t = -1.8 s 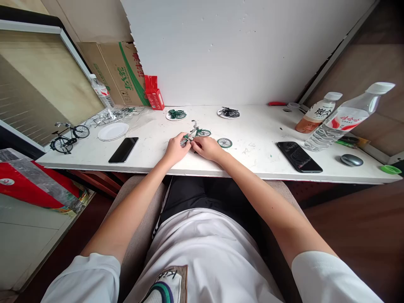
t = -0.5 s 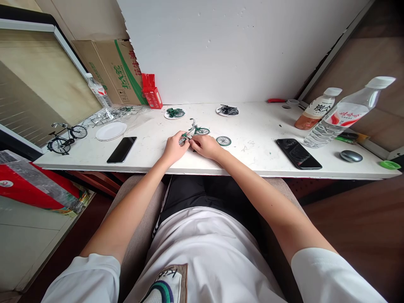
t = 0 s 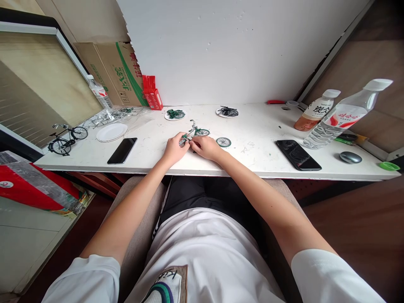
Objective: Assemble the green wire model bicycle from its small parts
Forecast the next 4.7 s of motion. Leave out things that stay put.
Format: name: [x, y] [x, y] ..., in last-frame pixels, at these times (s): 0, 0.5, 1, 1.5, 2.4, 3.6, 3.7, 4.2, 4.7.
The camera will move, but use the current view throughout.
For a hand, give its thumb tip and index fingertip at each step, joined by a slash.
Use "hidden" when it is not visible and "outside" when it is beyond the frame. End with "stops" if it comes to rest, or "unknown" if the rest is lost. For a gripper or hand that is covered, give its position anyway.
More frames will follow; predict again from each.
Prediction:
left hand: [187, 143]/[190, 136] [188, 143]/[190, 136] [188, 142]/[190, 136] [187, 141]/[188, 136] [188, 137]/[187, 134] [186, 135]/[184, 130] [185, 132]/[182, 129] [189, 133]/[186, 131] [190, 133]/[188, 133]
right hand: [191, 143]/[194, 149] [191, 143]/[193, 148] [191, 142]/[194, 148] [191, 140]/[194, 145] [194, 138]/[192, 139] [193, 140]/[195, 144] [192, 140]/[196, 145] [191, 136]/[201, 137] [192, 137]/[202, 139]

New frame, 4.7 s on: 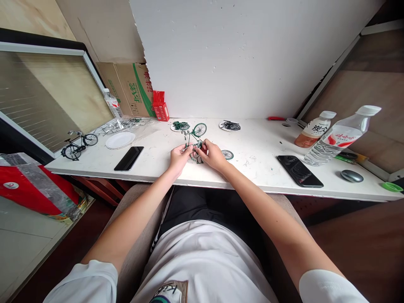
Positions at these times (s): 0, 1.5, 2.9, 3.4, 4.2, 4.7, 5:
right hand: [196, 148]/[205, 150] [201, 146]/[207, 147] [201, 145]/[195, 146] [201, 146]/[195, 146] [196, 149]/[201, 152] [198, 148]/[199, 148] [197, 147]/[202, 149]

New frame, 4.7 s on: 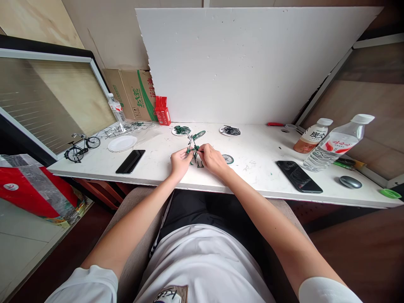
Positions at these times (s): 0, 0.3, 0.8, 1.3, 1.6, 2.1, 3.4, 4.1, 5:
green wire model bicycle: [194, 146] [195, 146] [193, 145] [195, 146] [194, 146] [193, 146] [189, 139] [188, 139] [192, 142]
right hand: [199, 153]/[199, 152] [198, 151]/[203, 154] [199, 154]/[200, 154] [199, 151]/[202, 156] [198, 153]/[200, 154] [195, 150]/[200, 156] [197, 151]/[201, 155] [193, 157]/[197, 158] [202, 144]/[202, 147]

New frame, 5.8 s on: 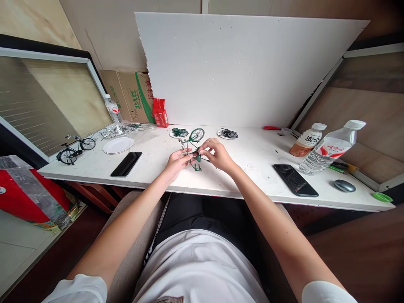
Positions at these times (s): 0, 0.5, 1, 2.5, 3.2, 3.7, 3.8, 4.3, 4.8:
green wire model bicycle: [193, 146] [195, 148] [195, 149] [184, 146] [185, 146] [183, 145] [182, 145] stops
left hand: [194, 155]/[192, 150] [197, 157]/[194, 152] [196, 158]/[193, 152] [189, 153]/[183, 150] [189, 153]/[183, 150] [188, 152]/[182, 149] [187, 152]/[181, 149] stops
right hand: [198, 149]/[199, 153] [201, 144]/[203, 148] [201, 146]/[203, 153] [210, 155]/[207, 159] [209, 151]/[205, 151] [208, 155]/[202, 155] [206, 156]/[201, 157] [218, 146]/[217, 148] [212, 155]/[213, 157]

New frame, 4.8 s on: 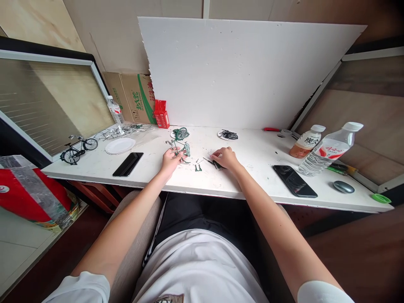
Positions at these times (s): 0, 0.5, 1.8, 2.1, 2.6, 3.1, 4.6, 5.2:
left hand: [184, 151]/[179, 150] [186, 152]/[180, 150] [187, 153]/[181, 150] [187, 153]/[182, 150] [187, 153]/[182, 150] [188, 151]/[181, 150] [194, 160]/[186, 153] [192, 158]/[182, 152]
right hand: [212, 156]/[214, 158] [213, 156]/[214, 159] [213, 155]/[213, 158] [214, 155]/[213, 159] [217, 155]/[215, 156] [198, 162]/[194, 161] [201, 160]/[198, 157] [199, 153]/[199, 155]

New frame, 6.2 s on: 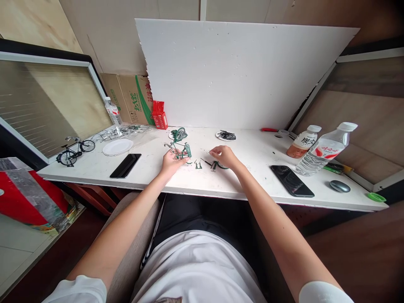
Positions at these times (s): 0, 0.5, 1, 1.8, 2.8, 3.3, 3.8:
right hand: [211, 152]/[210, 155] [197, 163]/[194, 164] [204, 160]/[201, 163] [209, 162]/[207, 164] [199, 154]/[196, 156] [199, 158]/[194, 159] [200, 159]/[194, 161]

